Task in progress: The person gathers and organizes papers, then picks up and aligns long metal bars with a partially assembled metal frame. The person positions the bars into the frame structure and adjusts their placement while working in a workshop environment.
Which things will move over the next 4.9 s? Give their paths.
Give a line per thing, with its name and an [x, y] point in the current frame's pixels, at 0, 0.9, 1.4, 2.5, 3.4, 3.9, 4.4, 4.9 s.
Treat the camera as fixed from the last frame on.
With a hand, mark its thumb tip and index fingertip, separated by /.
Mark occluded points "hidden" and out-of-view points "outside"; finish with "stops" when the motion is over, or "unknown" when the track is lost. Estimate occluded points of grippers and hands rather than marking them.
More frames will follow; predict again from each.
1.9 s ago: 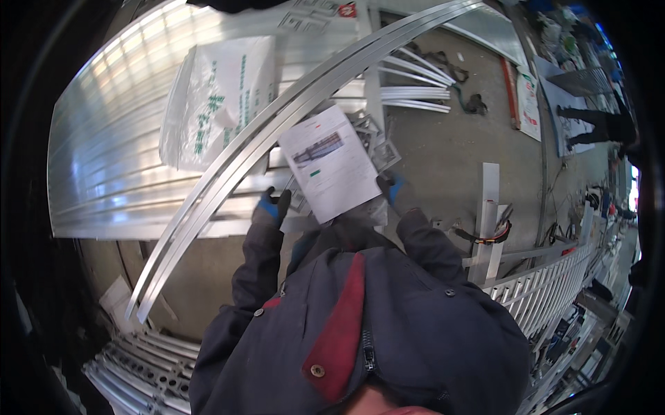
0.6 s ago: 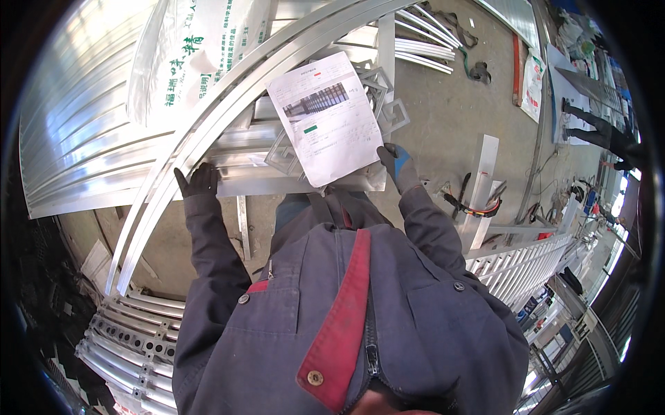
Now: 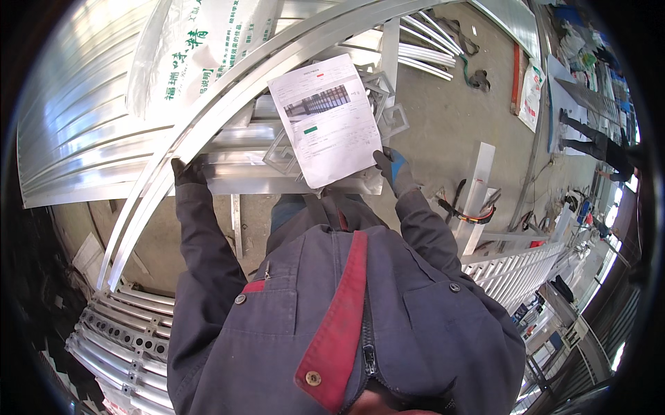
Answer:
printed paper sheets: [325, 120] [329, 120] [326, 119] [342, 124] stops
curved metal bar with square holes: [255, 85] [248, 91] [294, 55] [329, 41] [378, 68] [353, 163] [341, 202] [343, 203]
left hand: [177, 161]/[188, 154] [155, 174]/[170, 164] [157, 170]/[160, 161] [186, 119]/[184, 112] [119, 177]/[133, 163] [127, 236]/[143, 209] [142, 239]/[149, 213] [173, 214]/[174, 180]
right hand: [374, 154]/[376, 152] [371, 152]/[371, 153] [369, 149]/[375, 147] [382, 116]/[388, 114] [429, 102]/[427, 106] [492, 123]/[474, 113] [484, 182]/[467, 167] [490, 208]/[482, 186]

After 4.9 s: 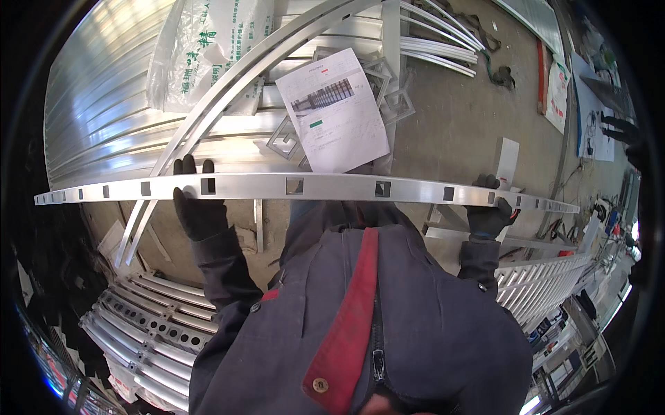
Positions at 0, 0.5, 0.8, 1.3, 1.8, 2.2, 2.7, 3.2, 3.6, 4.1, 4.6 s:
curved metal bar with square holes: [335, 188] [327, 200] [366, 231] [402, 289] [403, 311] [386, 308] [362, 282] [383, 306] [405, 326] [457, 332] [468, 394]
left hand: [172, 191]/[178, 162] [181, 142]/[175, 119] [154, 106]/[172, 85] [309, 165]/[318, 129] [381, 193]/[407, 197] [376, 219]/[420, 202] [322, 165]/[352, 158] [384, 223]/[416, 213] [455, 316]/[492, 274] [422, 301]/[432, 294] [407, 291]/[418, 286]
right hand: [502, 201]/[494, 178] [469, 254]/[466, 229] [449, 279]/[445, 251] [432, 327]/[437, 300] [408, 333]/[407, 315] [389, 326]/[390, 312] [364, 314]/[359, 295] [370, 312]/[396, 297] [383, 316]/[395, 302] [450, 334]/[459, 330] [476, 398]/[482, 393]

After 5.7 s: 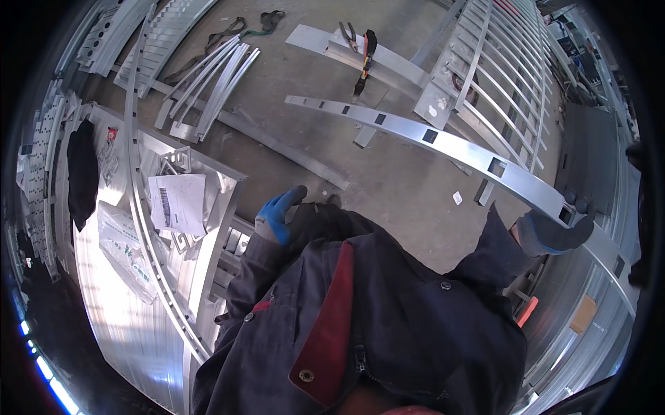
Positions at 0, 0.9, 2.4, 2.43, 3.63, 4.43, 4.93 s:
curved metal bar with square holes: [540, 195] [520, 179] [258, 171] [258, 167] [199, 145] [248, 139] [388, 147]
left hand: [303, 208]/[300, 190] [307, 216]/[299, 192] [194, 211]/[184, 208] [194, 211]/[185, 208] [196, 213]/[185, 207] [195, 224]/[192, 211] [234, 208]/[232, 190]
right hand: [574, 214]/[584, 203] [553, 159]/[579, 174] [253, 179]/[258, 140] [252, 174]/[259, 136] [211, 174]/[208, 123] [250, 153]/[248, 126] [351, 158]/[376, 142]

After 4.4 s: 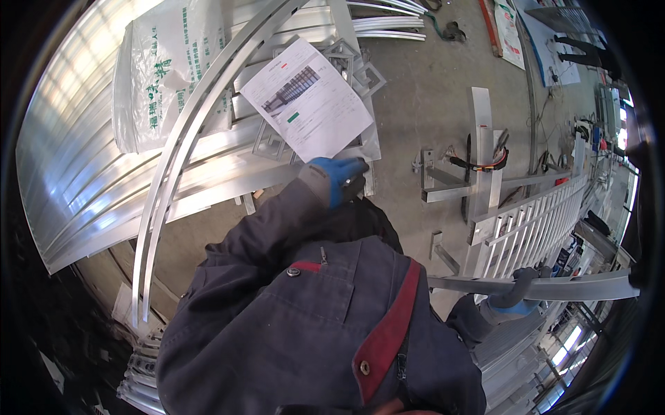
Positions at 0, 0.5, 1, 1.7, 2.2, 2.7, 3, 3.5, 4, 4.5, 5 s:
curved metal bar with square holes: [532, 288] [511, 297] [491, 273] [509, 228] [528, 194] [535, 194] [533, 198] [529, 207] [537, 188] [547, 136] [547, 132]
left hand: [362, 185]/[367, 167] [398, 207]/[403, 187] [445, 216]/[451, 207] [509, 176]/[510, 174] [533, 134]/[534, 135] [537, 145]/[537, 147] [538, 157]/[538, 157] [545, 177]/[543, 176] [556, 170]/[546, 173] [560, 124]/[552, 128] [559, 129]/[554, 129]
right hand: [521, 282]/[531, 272] [500, 286]/[507, 286] [482, 277]/[485, 275] [507, 227]/[504, 230] [527, 189]/[524, 198] [532, 192]/[531, 200] [531, 198]/[529, 204] [526, 208]/[524, 213] [526, 195]/[527, 200] [537, 141]/[541, 154] [536, 134]/[534, 148]

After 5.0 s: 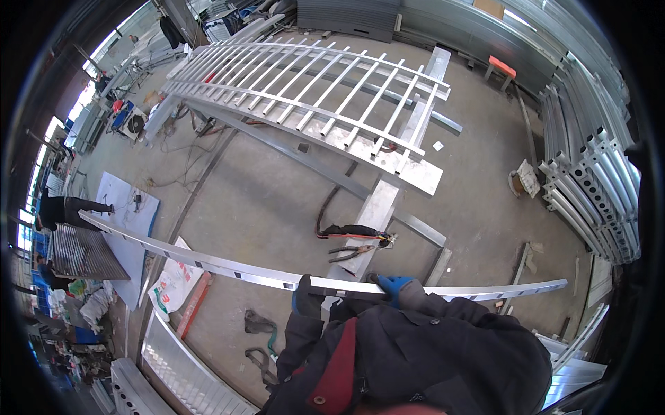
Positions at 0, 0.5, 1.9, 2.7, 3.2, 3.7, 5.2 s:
curved metal bar with square holes: [343, 288] [339, 279] [378, 270] [404, 259] [402, 262] [403, 261] [404, 249]
left hand: [305, 276]/[313, 278] [309, 263]/[317, 262] [363, 250]/[364, 250] [419, 232]/[415, 222] [400, 229]/[396, 218] [394, 225]/[393, 219] [403, 238]/[397, 232]
right hand: [378, 303]/[375, 277] [380, 286]/[379, 264] [430, 287]/[435, 265] [462, 265]/[463, 246] [451, 272]/[453, 251] [452, 273]/[455, 252] [451, 273]/[448, 259]

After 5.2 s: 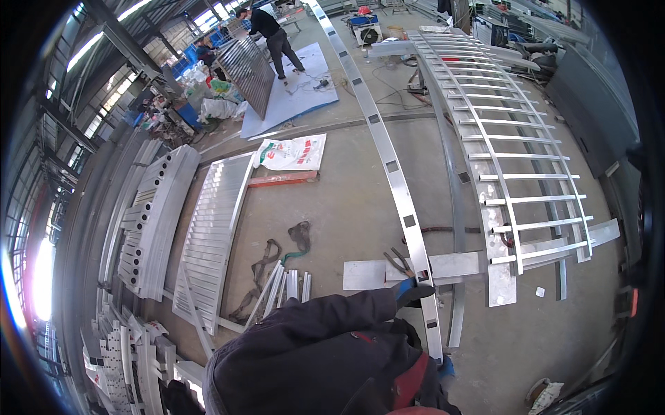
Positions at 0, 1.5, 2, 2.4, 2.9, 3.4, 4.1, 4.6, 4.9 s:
curved metal bar with square holes: [429, 311] [476, 249] [497, 191] [501, 171] [469, 79] [469, 79] hidden hidden hidden
left hand: [432, 290]/[436, 285] [303, 212]/[310, 214] [315, 175]/[316, 178] [326, 155]/[326, 161] [340, 91]/[340, 92] [333, 62]/[332, 63] [324, 63]/[323, 67] [328, 69]/[328, 71] [335, 69]/[334, 72]
right hand: [425, 363]/[438, 355] [439, 226]/[452, 232] [469, 163]/[475, 173] [484, 160]/[495, 164] [431, 137]/[436, 144] [391, 75]/[393, 77] [352, 64]/[356, 66] [344, 80]/[347, 80] [349, 79]/[354, 80]

